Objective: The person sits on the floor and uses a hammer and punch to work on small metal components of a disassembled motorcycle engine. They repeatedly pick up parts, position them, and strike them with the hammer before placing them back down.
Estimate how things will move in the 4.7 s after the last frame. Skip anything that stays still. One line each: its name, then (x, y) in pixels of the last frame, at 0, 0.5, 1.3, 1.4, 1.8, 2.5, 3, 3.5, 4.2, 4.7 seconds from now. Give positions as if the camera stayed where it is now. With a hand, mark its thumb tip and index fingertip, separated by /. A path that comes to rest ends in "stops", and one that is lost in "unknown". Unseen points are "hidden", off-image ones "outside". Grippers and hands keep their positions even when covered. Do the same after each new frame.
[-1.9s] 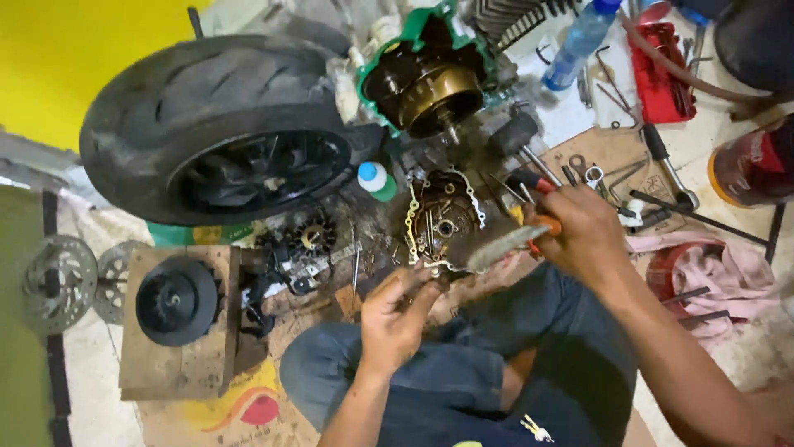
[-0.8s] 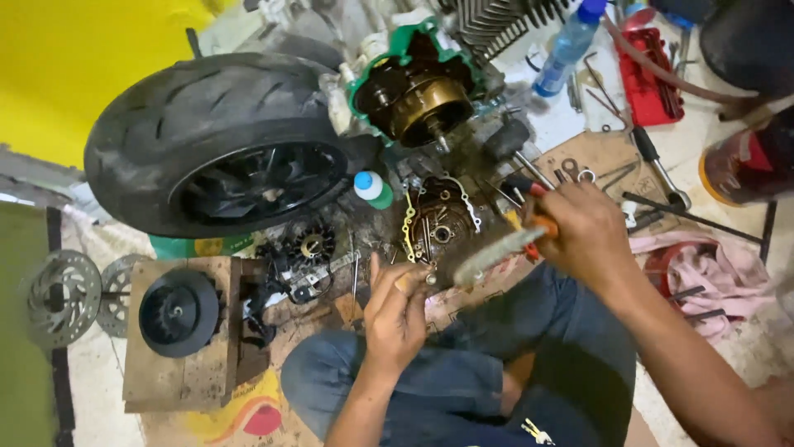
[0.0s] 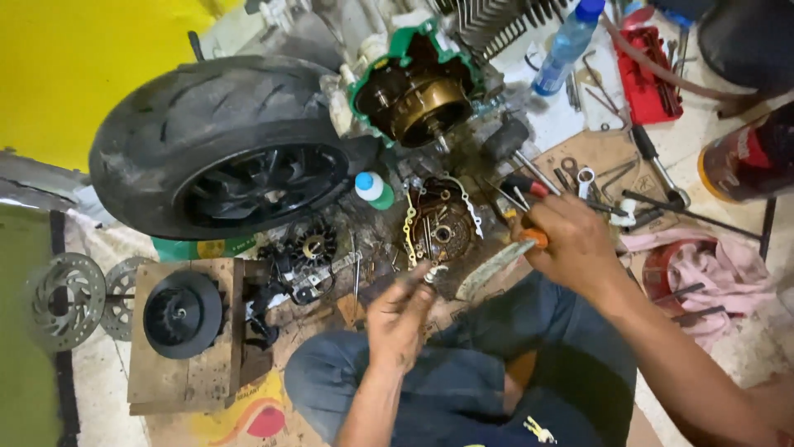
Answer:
wire brush with orange handle: (506, 256) (508, 240) (494, 231) (526, 210) (573, 246) (586, 250) (577, 251) (543, 252) (489, 268) (489, 275)
small metal bolt: (431, 276) (434, 277) (432, 270) (418, 256) hidden hidden hidden hidden hidden hidden
small metal bolt: hidden hidden hidden hidden hidden hidden hidden (399, 260) (437, 264) (434, 267)
left hand: (428, 299)/(424, 272) (442, 295)/(436, 277) (440, 282)/(434, 277) (424, 266)/(418, 259) (424, 240)/(413, 241) (391, 274)/(398, 272) (390, 276)/(394, 280) (405, 263)/(404, 255) (435, 274)/(436, 266) (428, 273)/(436, 270)
right hand: (530, 231)/(537, 231) (515, 226)/(548, 233) (529, 227)/(536, 213) (533, 226)/(539, 214) (517, 264)/(521, 271) (541, 268)/(542, 274) (532, 266)/(537, 277) (506, 268)/(517, 268) (514, 265)/(517, 247) (505, 258)/(515, 249)

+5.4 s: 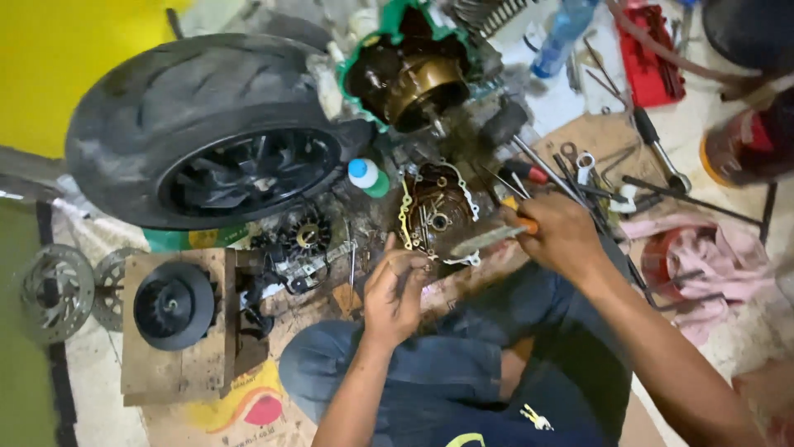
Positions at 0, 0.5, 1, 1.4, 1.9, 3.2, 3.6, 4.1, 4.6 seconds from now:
wire brush with orange handle: (494, 236) (487, 232) (566, 199) (598, 216) (603, 232) (505, 273) (489, 278) (504, 273) (500, 259)
left hand: (418, 268)/(425, 262) (420, 262)/(427, 258) (427, 228)/(423, 224) (369, 232)/(360, 217) (393, 264)/(393, 265) (426, 298)/(428, 291) (420, 293)/(432, 287) (420, 292)/(428, 288) (412, 294)/(424, 289)
right hand: (519, 231)/(524, 220) (516, 231)/(519, 224) (529, 225)/(533, 233) (568, 243)/(562, 240) (568, 265)/(560, 252) (510, 258)/(527, 259) (513, 255)/(528, 244) (530, 251)/(538, 239) (531, 243)/(543, 235)

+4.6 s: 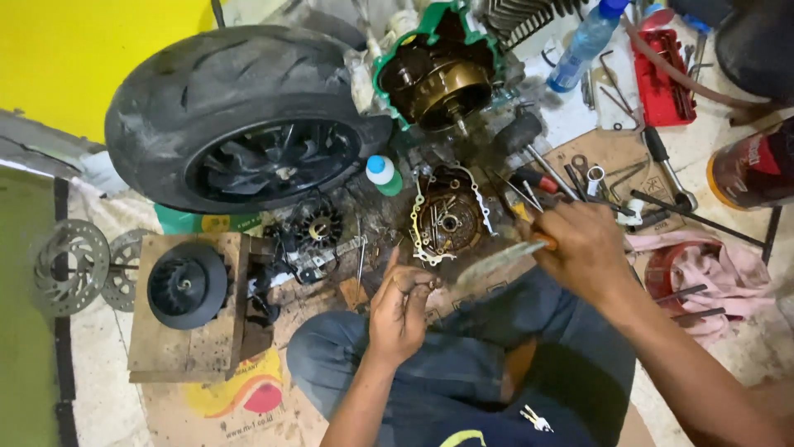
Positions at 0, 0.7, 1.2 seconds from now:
wire brush with orange handle: (504, 258) (492, 271) (563, 232)
left hand: (420, 283)/(431, 279) (428, 273)/(441, 266) (450, 220)/(444, 214)
right hand: (534, 243)/(546, 236) (517, 252)/(533, 249) (536, 250)/(540, 251)

